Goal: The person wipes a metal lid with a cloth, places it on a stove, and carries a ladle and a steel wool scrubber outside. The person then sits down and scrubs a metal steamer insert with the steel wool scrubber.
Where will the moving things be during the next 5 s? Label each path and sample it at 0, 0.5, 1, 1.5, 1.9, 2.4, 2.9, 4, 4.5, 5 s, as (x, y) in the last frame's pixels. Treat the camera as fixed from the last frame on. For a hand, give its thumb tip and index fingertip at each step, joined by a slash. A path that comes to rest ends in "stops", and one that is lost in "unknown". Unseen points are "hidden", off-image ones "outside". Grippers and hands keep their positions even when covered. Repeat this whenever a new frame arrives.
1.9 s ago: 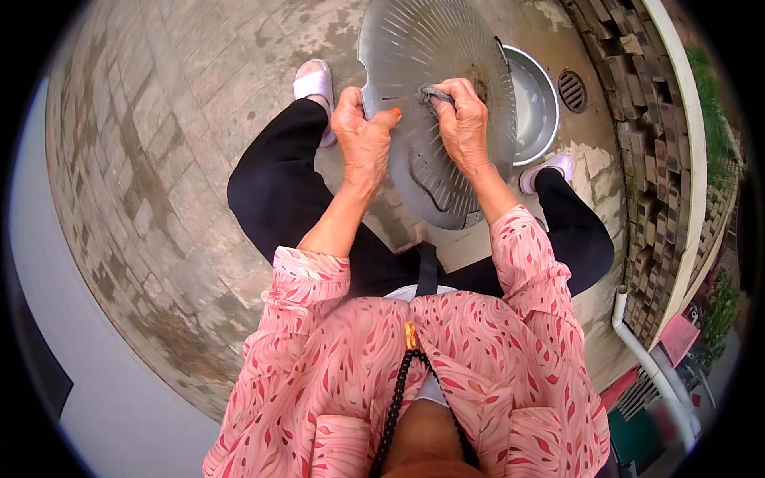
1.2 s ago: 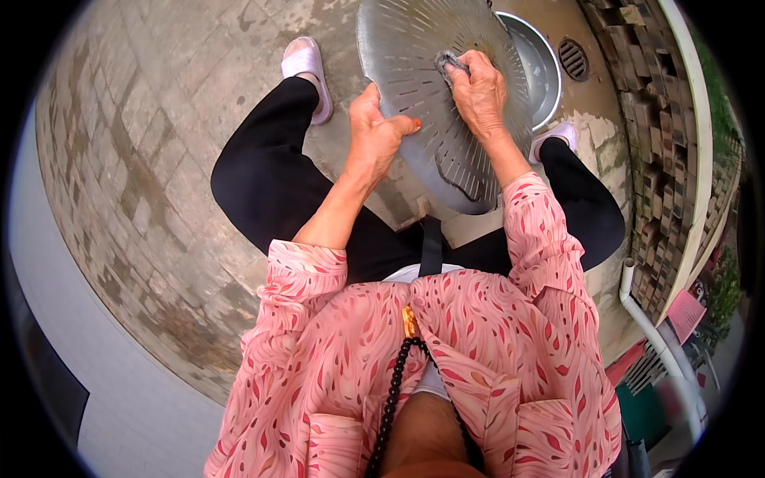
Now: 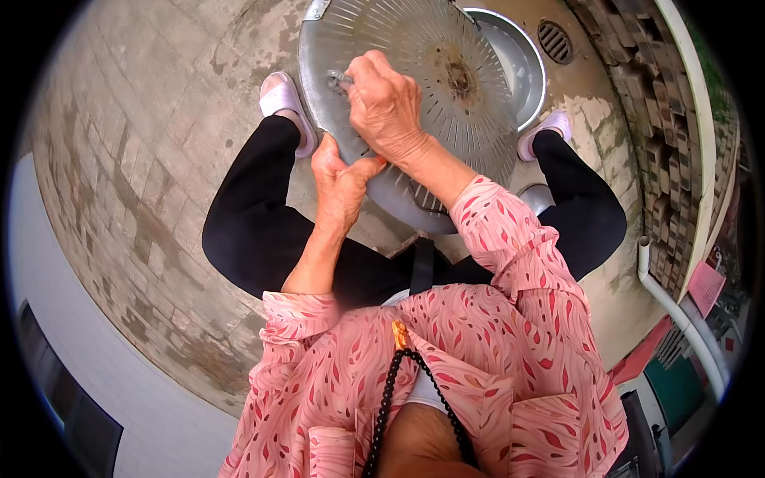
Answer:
round slotted metal steamer insert: (409, 102) (404, 106) (410, 113) (400, 85) (399, 98) (401, 94) (394, 107) (392, 111) (392, 107) (378, 120)
gray steel wool scrubber: (342, 82) (383, 63) (444, 108) (457, 87) (443, 109) (356, 110) (414, 63) (392, 53) (289, 83) (276, 106)
left hand: (375, 162)/(365, 126) (368, 160)/(356, 124) (330, 106)/(332, 99) (332, 133)/(330, 116) (335, 128)/(332, 119) (362, 136)/(351, 118) (362, 144)/(352, 126) (361, 140)/(349, 119) (364, 135)/(351, 115) (348, 126)/(335, 113)
right hand: (375, 74)/(379, 70) (400, 68)/(405, 63) (452, 117)/(455, 106) (453, 98)/(459, 88) (437, 120)/(441, 113) (384, 104)/(390, 98) (406, 71)/(414, 66) (384, 65)/(392, 58) (312, 70)/(305, 63) (291, 93)/(279, 89)

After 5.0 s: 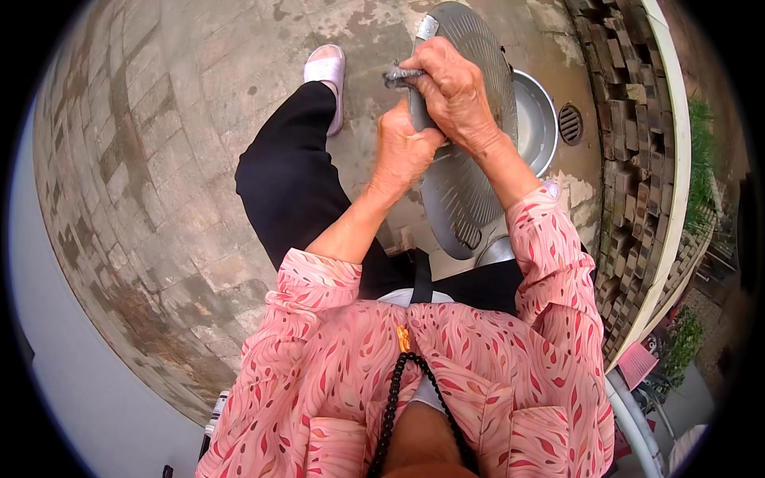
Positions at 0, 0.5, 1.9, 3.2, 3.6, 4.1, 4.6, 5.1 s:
round slotted metal steamer insert: (469, 134) (471, 125) (467, 129) (480, 119) (481, 141) (476, 91) (482, 98) (489, 138)
gray steel wool scrubber: (400, 76) (425, 77) (409, 79) (486, 124) (499, 147) (520, 146) (512, 94) (490, 101)
left hand: (441, 126)/(435, 110) (443, 126)/(439, 107) (438, 127)/(436, 121) (434, 121)/(435, 104) (444, 100)/(437, 86) (422, 106)/(406, 82) (421, 104)/(415, 78) (441, 113)/(443, 94)
right hand: (419, 74)/(415, 65) (433, 78)/(434, 69) (426, 69)/(424, 62) (487, 124)/(489, 121) (506, 141)/(498, 133) (521, 143)/(526, 142) (509, 96)/(509, 91) (495, 103)/(499, 100)

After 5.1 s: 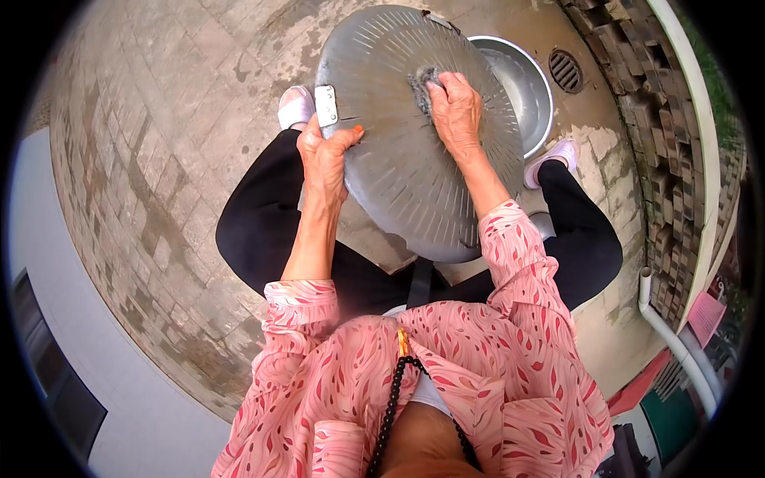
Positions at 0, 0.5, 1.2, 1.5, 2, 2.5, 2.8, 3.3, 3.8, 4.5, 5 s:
round slotted metal steamer insert: (421, 131) (410, 130) (397, 123) (394, 126) (395, 124) (398, 130) (402, 128) (404, 126) (384, 118) (375, 128) (380, 132)
gray steel wool scrubber: (427, 87) (437, 86) (406, 77) (413, 80) (351, 134) (403, 100) (368, 124) (427, 83) (305, 83) (290, 49) (341, 91)
left hand: (356, 130)/(354, 110) (359, 131)/(356, 114) (341, 122)/(346, 132) (339, 123)/(346, 128) (332, 121)/(344, 132) (330, 125)/(342, 138) (326, 129)/(340, 128) (332, 127)/(337, 116) (357, 143)/(345, 121) (353, 141)/(343, 119) (350, 145)/(341, 126)
right hand: (431, 87)/(437, 81) (428, 88)/(435, 84) (401, 86)/(410, 84) (409, 86)/(417, 84) (368, 121)/(377, 121) (410, 102)/(416, 102) (390, 123)/(398, 120) (423, 91)/(430, 91) (313, 71)/(317, 67) (301, 55)/(304, 49) (350, 83)/(353, 81)

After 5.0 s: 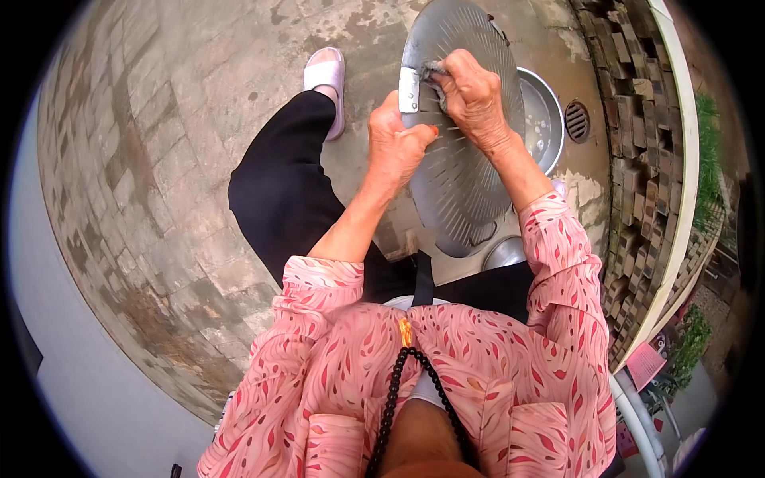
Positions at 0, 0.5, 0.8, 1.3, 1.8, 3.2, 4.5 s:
round slotted metal steamer insert: (464, 129) (473, 136) (471, 131) (473, 138) stops
gray steel wool scrubber: (435, 75) (459, 113) (470, 109) (456, 129) (502, 115) (491, 102) (499, 127)
left hand: (428, 130)/(426, 108) (430, 98)/(428, 89) (425, 116)/(422, 102) (430, 122)/(427, 112) (426, 116)/(420, 107) (427, 113)/(426, 117) (418, 110)/(415, 102)
right hand: (446, 72)/(453, 72) (459, 121)/(470, 114) (465, 119)/(476, 118) (469, 131)/(480, 136) (495, 119)/(500, 123) (484, 104)/(491, 109) (500, 133)/(508, 136)

